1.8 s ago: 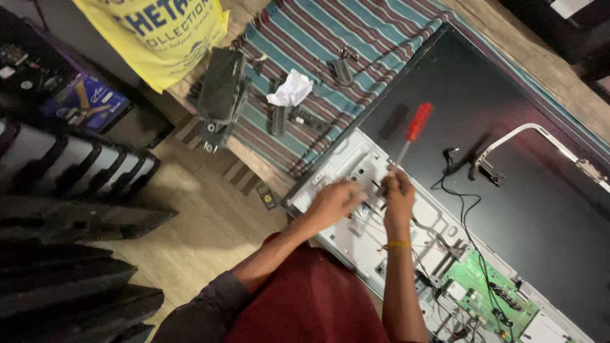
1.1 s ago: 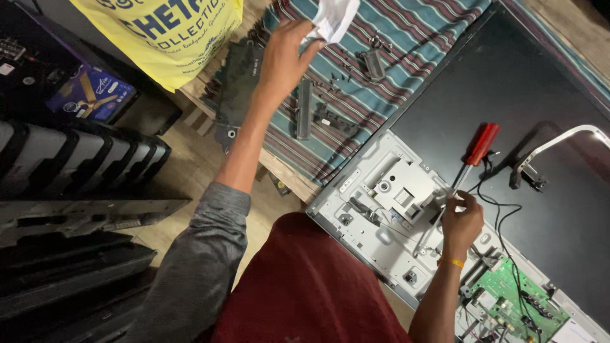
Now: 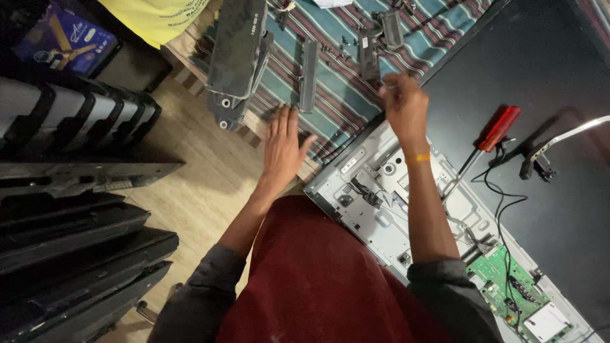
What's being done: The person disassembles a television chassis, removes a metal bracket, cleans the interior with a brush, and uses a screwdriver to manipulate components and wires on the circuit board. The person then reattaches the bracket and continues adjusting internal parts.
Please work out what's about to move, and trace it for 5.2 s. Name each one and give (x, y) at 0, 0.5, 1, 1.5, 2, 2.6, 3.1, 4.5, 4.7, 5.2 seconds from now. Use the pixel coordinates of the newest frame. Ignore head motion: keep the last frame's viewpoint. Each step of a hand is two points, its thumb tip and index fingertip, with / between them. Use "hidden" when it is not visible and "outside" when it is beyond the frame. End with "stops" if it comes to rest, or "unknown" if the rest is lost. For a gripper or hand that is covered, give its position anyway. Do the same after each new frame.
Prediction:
long red-handled screwdriver: (476, 155) (476, 155) (476, 155) (476, 155) (476, 155) (476, 155) (476, 155) (483, 167) (483, 161) (487, 166)
pair of black speaker housings: (238, 52) (238, 52) (238, 58) (211, 95) (228, 38) (302, 91) stops
long black plastic bracket: (309, 76) (309, 76) (309, 76) (313, 85) (377, 68) (334, 78) stops
left hand: (314, 132)/(292, 105) (299, 119)/(285, 95) (248, 89)/(216, 57) (218, 122)/(193, 98) (248, 79)/(215, 43) (289, 89)/(273, 67) (373, 155)/(376, 146) (418, 234)/(405, 228) (417, 222)/(408, 217) (411, 214)/(407, 207)
right hand: (378, 96)/(382, 81) (374, 131)/(371, 121) (366, 133)/(365, 127) (314, 119)/(331, 95) (382, 99)/(387, 85) (317, 152)/(317, 141) (390, 226)/(394, 216) (452, 312)/(457, 304) (458, 311)/(462, 305) (455, 299)/(457, 291)

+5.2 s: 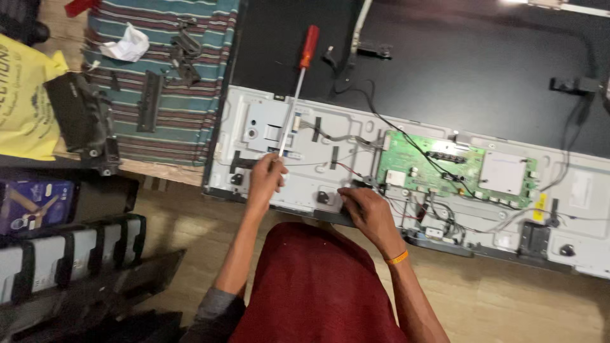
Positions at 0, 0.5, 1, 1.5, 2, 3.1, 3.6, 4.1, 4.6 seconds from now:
crumpled white paper: (126, 45) (126, 45) (126, 45) (126, 45) (126, 45) (123, 64) (103, 56) (86, 53) (86, 53)
long red-handled screwdriver: (299, 83) (315, 88) stops
flat black plastic cover with label: (186, 70) (186, 70) (192, 72) (141, 82) (172, 131) (144, 132) stops
small ribbed black plastic cover: (188, 45) (188, 45) (188, 45) (188, 45) (211, 75) (167, 106) stops
left hand: (283, 160)/(285, 157) (311, 189)/(308, 177) (207, 89)/(195, 71) (133, 93)/(133, 87) (175, 139)/(168, 133) (187, 49)/(154, 30) (112, 67)/(86, 46) (124, 92)/(121, 86) (215, 137)/(219, 131)
right hand: (346, 200)/(343, 192) (318, 171)/(328, 156) (316, 151)/(321, 145) (217, 75)/(218, 56) (226, 88)/(232, 91) (231, 144)/(233, 143) (235, 147)/(236, 145) (231, 145)/(232, 142) (239, 154)/(237, 147)

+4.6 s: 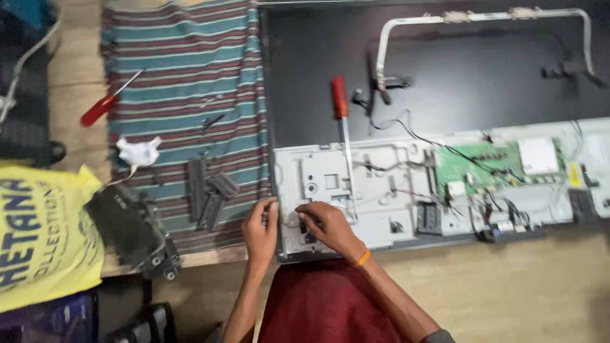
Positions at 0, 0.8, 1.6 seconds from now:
left hand: (273, 204)/(272, 198) (409, 248)/(404, 241) (489, 276)/(475, 269)
right hand: (303, 216)/(299, 210) (421, 268)/(422, 261) (510, 296)/(507, 287)

